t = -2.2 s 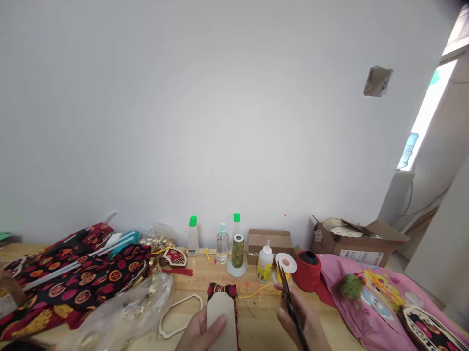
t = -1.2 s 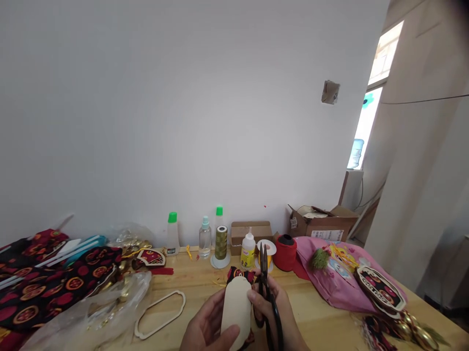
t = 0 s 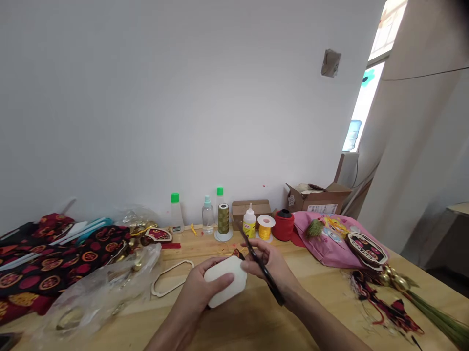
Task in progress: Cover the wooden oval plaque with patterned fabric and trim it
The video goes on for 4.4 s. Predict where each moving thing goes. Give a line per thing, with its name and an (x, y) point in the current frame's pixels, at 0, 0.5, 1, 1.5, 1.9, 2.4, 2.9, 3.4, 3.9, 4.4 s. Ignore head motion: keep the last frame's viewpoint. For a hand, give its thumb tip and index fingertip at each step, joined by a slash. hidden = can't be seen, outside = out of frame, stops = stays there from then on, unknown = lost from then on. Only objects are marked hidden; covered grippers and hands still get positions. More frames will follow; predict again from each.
wooden oval plaque covered with patterned fabric: (226, 280) (207, 266) (221, 287) (230, 291) (233, 284) (237, 288) (215, 286) (225, 283) (214, 247) (209, 244)
black scissors: (262, 267) (260, 271) (264, 271) (270, 275) (269, 273) (264, 276) (260, 274) (268, 268) (265, 272) (257, 277)
left hand: (233, 269)/(227, 256) (213, 257)/(210, 252) (225, 272)/(230, 261) (233, 279)/(247, 281) (231, 267)/(235, 255) (239, 272)/(238, 256) (217, 260)/(217, 244) (225, 275)/(239, 273) (226, 248)/(222, 234) (219, 246)/(216, 234)
right hand: (242, 262)/(243, 244) (246, 276)/(239, 256) (246, 273)/(244, 245) (252, 272)/(249, 247) (254, 270)/(250, 247) (250, 276)/(246, 253) (247, 275)/(245, 255) (248, 269)/(252, 245) (244, 266)/(247, 249) (241, 280)/(246, 282)

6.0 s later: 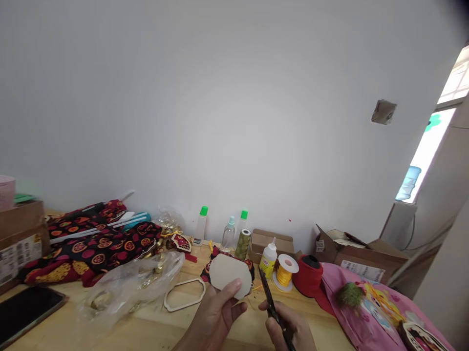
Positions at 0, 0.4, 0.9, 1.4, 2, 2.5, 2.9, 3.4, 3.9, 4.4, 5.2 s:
wooden oval plaque covered with patterned fabric: (230, 275) (232, 279) (237, 285) (238, 286) (236, 296) (261, 321) (244, 300) (244, 302) (246, 305) (243, 310) (242, 307)
black scissors: (273, 310) (277, 315) (282, 320) (285, 327) (285, 316) (295, 312) (275, 325) (276, 320) (277, 318) (285, 321) (284, 322)
left hand: (243, 280)/(237, 264) (247, 282)/(241, 264) (254, 292)/(251, 286) (253, 294)/(247, 295) (256, 302)/(257, 289) (257, 294)/(262, 280) (246, 281)/(245, 273) (246, 285)/(248, 277) (249, 288)/(249, 277) stops
right hand: (267, 314)/(258, 309) (262, 323)/(260, 297) (269, 323)/(261, 310) (266, 321)/(261, 327) (277, 298)/(266, 316) (270, 307)/(270, 290) (258, 324)/(265, 322) (259, 321)/(267, 317) (262, 319)/(269, 312) (272, 321)/(279, 321) unknown

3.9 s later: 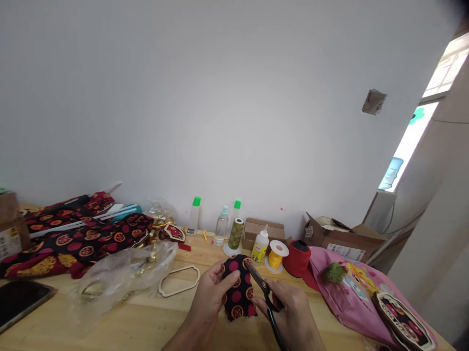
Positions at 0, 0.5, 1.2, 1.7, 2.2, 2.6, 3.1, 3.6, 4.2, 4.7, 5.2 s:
wooden oval plaque covered with patterned fabric: (238, 287) (236, 291) (235, 289) (236, 293) (235, 298) (231, 301) (230, 297) (230, 300) (230, 303) (227, 304) (220, 304)
black scissors: (267, 296) (274, 298) (273, 300) (273, 300) (273, 300) (277, 301) (273, 303) (273, 302) (272, 302) (273, 303) (281, 311)
left hand: (241, 271)/(241, 262) (243, 274)/(242, 264) (240, 273)/(240, 264) (243, 277)/(243, 267) (244, 280)/(244, 270) (243, 285)/(244, 274) (242, 282)/(241, 272) (243, 284)/(244, 275) (243, 286)/(243, 276) (241, 287)/(240, 277) (233, 284)/(239, 269)
right hand: (253, 298)/(260, 292) (263, 299)/(269, 299) unknown

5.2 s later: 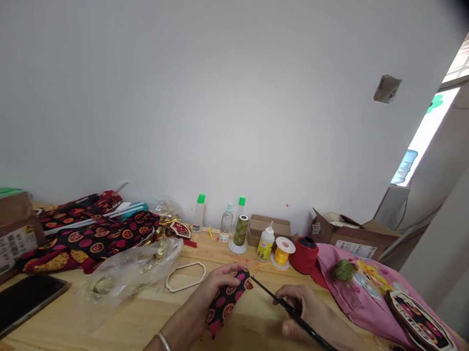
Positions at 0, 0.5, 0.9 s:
wooden oval plaque covered with patterned fabric: (226, 300) (239, 305) (257, 275)
black scissors: (288, 308) (289, 293) (294, 289)
left hand: (239, 281)/(244, 265) (243, 291)/(262, 297) (265, 305)/(272, 286)
right hand: (281, 329)/(277, 298) (268, 300)/(274, 270) (277, 272)/(283, 265)

